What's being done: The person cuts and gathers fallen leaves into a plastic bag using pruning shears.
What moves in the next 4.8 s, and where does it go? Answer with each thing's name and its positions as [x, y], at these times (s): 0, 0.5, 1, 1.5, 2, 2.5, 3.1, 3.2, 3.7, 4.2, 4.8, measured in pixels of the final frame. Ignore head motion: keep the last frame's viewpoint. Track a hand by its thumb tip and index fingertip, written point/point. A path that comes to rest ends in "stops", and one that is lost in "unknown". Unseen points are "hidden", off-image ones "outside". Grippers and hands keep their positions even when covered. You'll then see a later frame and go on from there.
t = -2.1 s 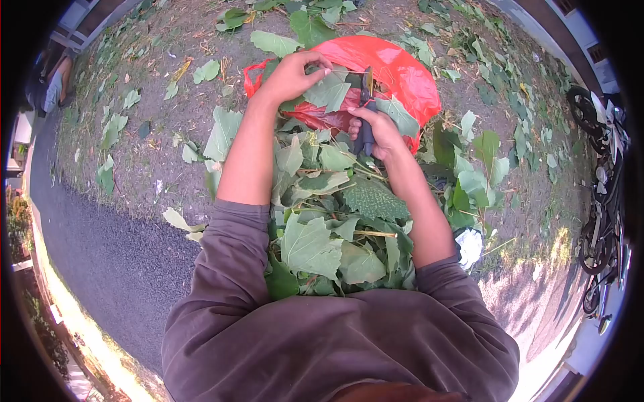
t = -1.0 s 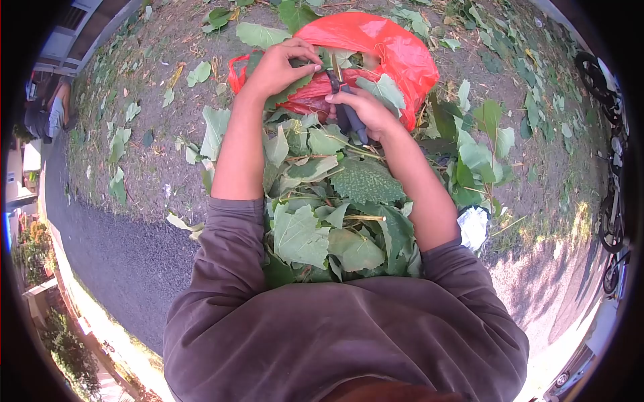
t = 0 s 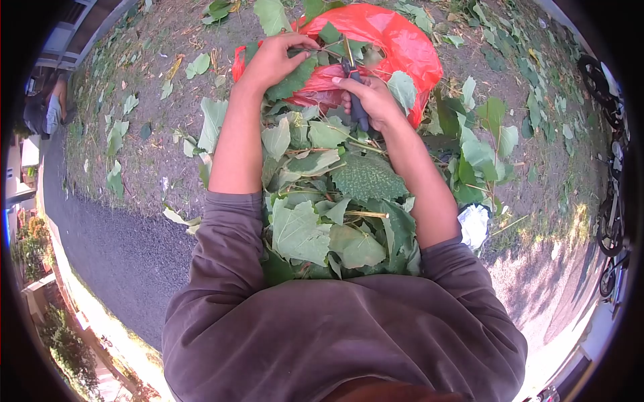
leafy vine stem: [300, 46] [307, 50] [287, 52] [274, 55] [290, 47] [278, 39] [285, 47] [296, 47] [310, 64] [307, 61] [305, 70]
left hand: [313, 55]/[317, 46] [328, 60]/[332, 53] [305, 58]/[312, 49] [277, 61]/[283, 51] [314, 44]/[313, 36] [276, 23]/[260, 23] [280, 46]/[266, 31] [290, 43]/[285, 31] [305, 71]/[304, 59] [300, 65]/[300, 55] [302, 71]/[301, 61]
right hand: [337, 80]/[341, 89] [338, 91]/[337, 91] [339, 90]/[339, 86] [349, 80]/[351, 82] [342, 81]/[340, 82] [338, 73]/[337, 74] [339, 78]/[331, 82] [339, 79]/[330, 83] [335, 87]/[331, 93] stops

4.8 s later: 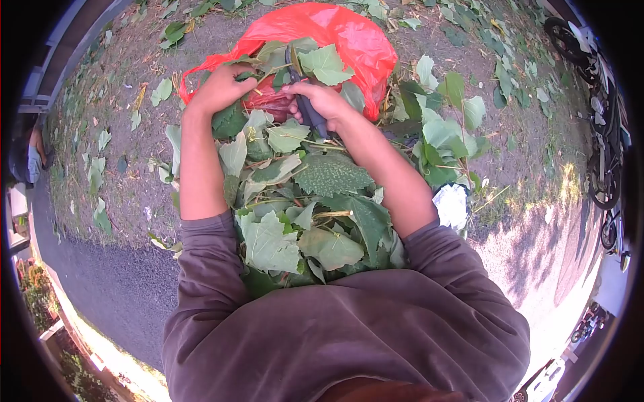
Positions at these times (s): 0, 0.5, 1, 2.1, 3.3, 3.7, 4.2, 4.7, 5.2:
black pruning shears with yellow blade: [300, 90] [292, 100] [294, 102] [297, 106] [288, 98] [291, 117] [295, 109] [280, 109] [278, 112]
leafy vine stem: [257, 80] [238, 65] [249, 64] [269, 71] [247, 79] [228, 79] [238, 62] [182, 82] [213, 83]
left hand: [254, 82]/[252, 72] [231, 74]/[235, 72] [236, 79]/[237, 73] [259, 77]/[253, 67] [229, 92]/[227, 76] [223, 88]/[229, 81] [237, 91]/[238, 83] [179, 90]/[184, 84] [192, 91]/[212, 85]
right hand: [288, 89]/[288, 97] [277, 103]/[277, 110] [282, 110]/[289, 108] [279, 96]/[281, 103] [276, 104]/[278, 112] [279, 130]/[277, 124] [279, 110]/[279, 116] [273, 122]/[272, 118] [274, 121]/[266, 118]

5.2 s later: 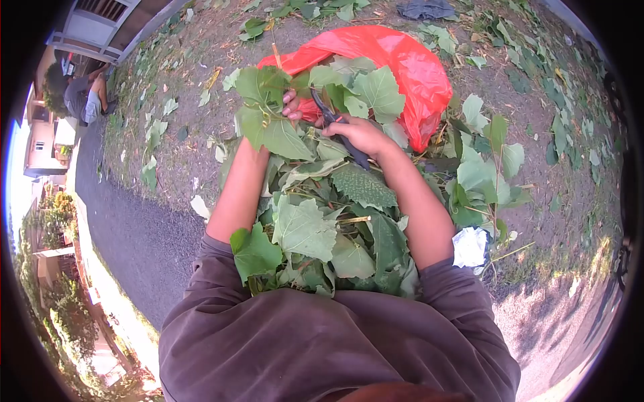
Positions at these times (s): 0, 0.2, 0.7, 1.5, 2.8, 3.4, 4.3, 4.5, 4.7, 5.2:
black pruning shears with yellow blade: [333, 124] [329, 129] [338, 123] [336, 124] [345, 114] [345, 118] [340, 122] [340, 120] [341, 116] [334, 123]
leafy vine stem: [278, 85] [267, 91] [298, 97] [270, 84] [288, 79] [301, 76] [303, 80] [304, 84] [259, 84] [244, 88]
left hand: [258, 88]/[277, 87] [255, 93]/[266, 90] [275, 97]/[299, 105] [276, 89]/[270, 78] [307, 101]/[308, 91] [312, 103]/[311, 87] [311, 102]/[307, 88] [312, 104]/[309, 92] [288, 90]/[281, 83] [257, 84]/[263, 77]
right hand: [327, 131]/[321, 127] [324, 139]/[328, 144] [323, 122]/[324, 133] [324, 131]/[329, 141] [331, 114]/[334, 115] [329, 120]/[340, 124] [326, 129]/[339, 125] [326, 126]/[344, 124] [325, 123]/[339, 125] [320, 134]/[339, 124]

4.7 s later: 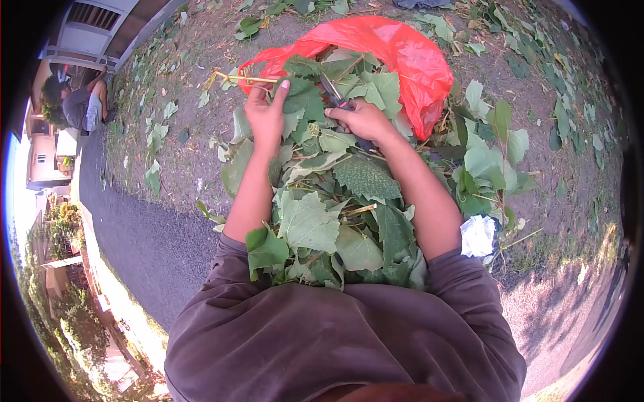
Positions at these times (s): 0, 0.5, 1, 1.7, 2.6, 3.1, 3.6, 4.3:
black pruning shears with yellow blade: [342, 108] [335, 115] [354, 91] [365, 75] [339, 103] stops
leafy vine stem: [258, 79] [243, 85] [261, 70] [274, 62] [307, 68] [305, 80] [309, 75] [311, 73]
left hand: [287, 84]/[279, 77] [256, 80]/[261, 72] [267, 82]/[279, 81] [274, 83]/[276, 75] [299, 87]/[297, 77] [302, 91]/[303, 78] [298, 89]/[296, 79] [302, 91]/[302, 79]
right hand: [326, 115]/[340, 117] [322, 126]/[340, 116] [352, 74]/[333, 81] [378, 64]/[345, 49] [346, 103]/[308, 113] [345, 109]/[305, 121] [345, 109]/[307, 118] [332, 97]/[314, 116]

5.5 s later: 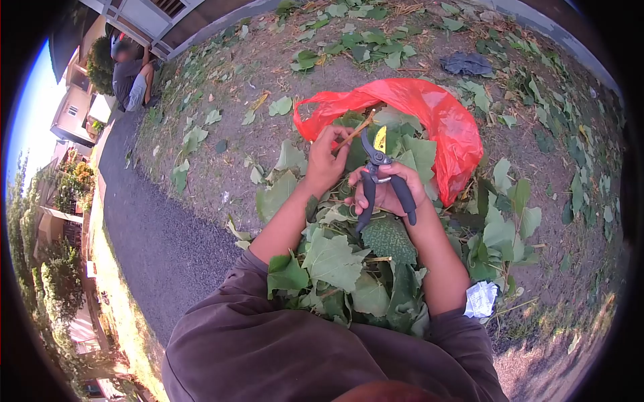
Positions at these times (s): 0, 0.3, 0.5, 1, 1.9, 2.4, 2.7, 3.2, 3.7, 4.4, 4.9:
black pruning shears with yellow blade: [379, 169] [377, 167] [376, 167] [379, 163] [377, 158] [381, 157] [399, 148] [433, 119] [409, 375] hidden hidden
leafy vine stem: [356, 131] [359, 143] [357, 141] [365, 136] [367, 136] [366, 135] [353, 119] [331, 114] [302, 112] [281, 175] [300, 109]
left hand: [346, 144]/[345, 137] [349, 147]/[347, 142] [351, 150]/[350, 141] [361, 148]/[360, 150] [359, 149]/[362, 150] [360, 147]/[365, 141] [349, 137]/[353, 127] [325, 133]/[335, 122] [295, 135]/[306, 122] [291, 199]/[268, 204] [311, 129]/[301, 128]
right hand: [386, 166]/[353, 182] [380, 166]/[349, 175] [380, 165]/[349, 173] [384, 161]/[358, 164] [377, 154]/[363, 162] [383, 150]/[363, 159] [401, 139]/[377, 145] [429, 108]/[404, 107] [380, 393]/[399, 360] [466, 364]/[473, 367] [427, 192]/[431, 181]

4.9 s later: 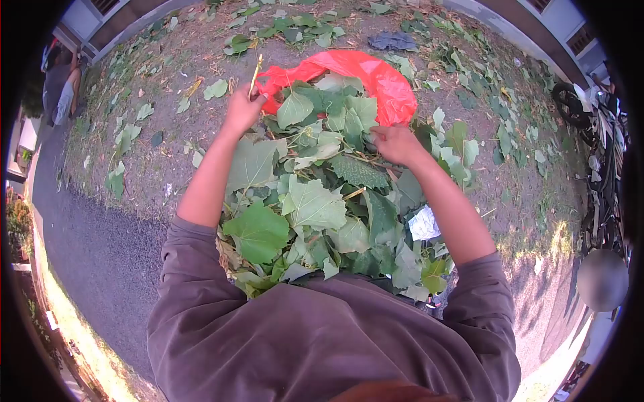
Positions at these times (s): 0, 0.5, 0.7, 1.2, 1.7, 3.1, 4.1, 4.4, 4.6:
red plastic bag: [344, 85] [362, 90] [369, 91] [367, 89] [363, 87] [351, 94] [356, 95] [353, 95] [339, 95]
leafy vine stem: [255, 77] [240, 70] [272, 66] [258, 58] [253, 70] [240, 61] stops
green leafy sprig: hidden hidden hidden hidden hidden hidden [375, 76] [373, 65] [362, 74]
left hand: [265, 95]/[255, 96] [265, 88]/[241, 87] [297, 88]/[283, 79] [274, 76]/[272, 78] [268, 89]/[267, 92] [260, 75]/[250, 85] [266, 81]/[255, 92] [263, 84]/[252, 94] [264, 79]/[252, 88]
right hand: [377, 138]/[377, 130] [446, 95]/[441, 86] [444, 92]/[437, 87] [375, 144]/[400, 140] [362, 133]/[367, 126] [374, 67]/[378, 67] [382, 122]/[374, 118] [389, 49]/[383, 44] [348, 86]/[340, 78]

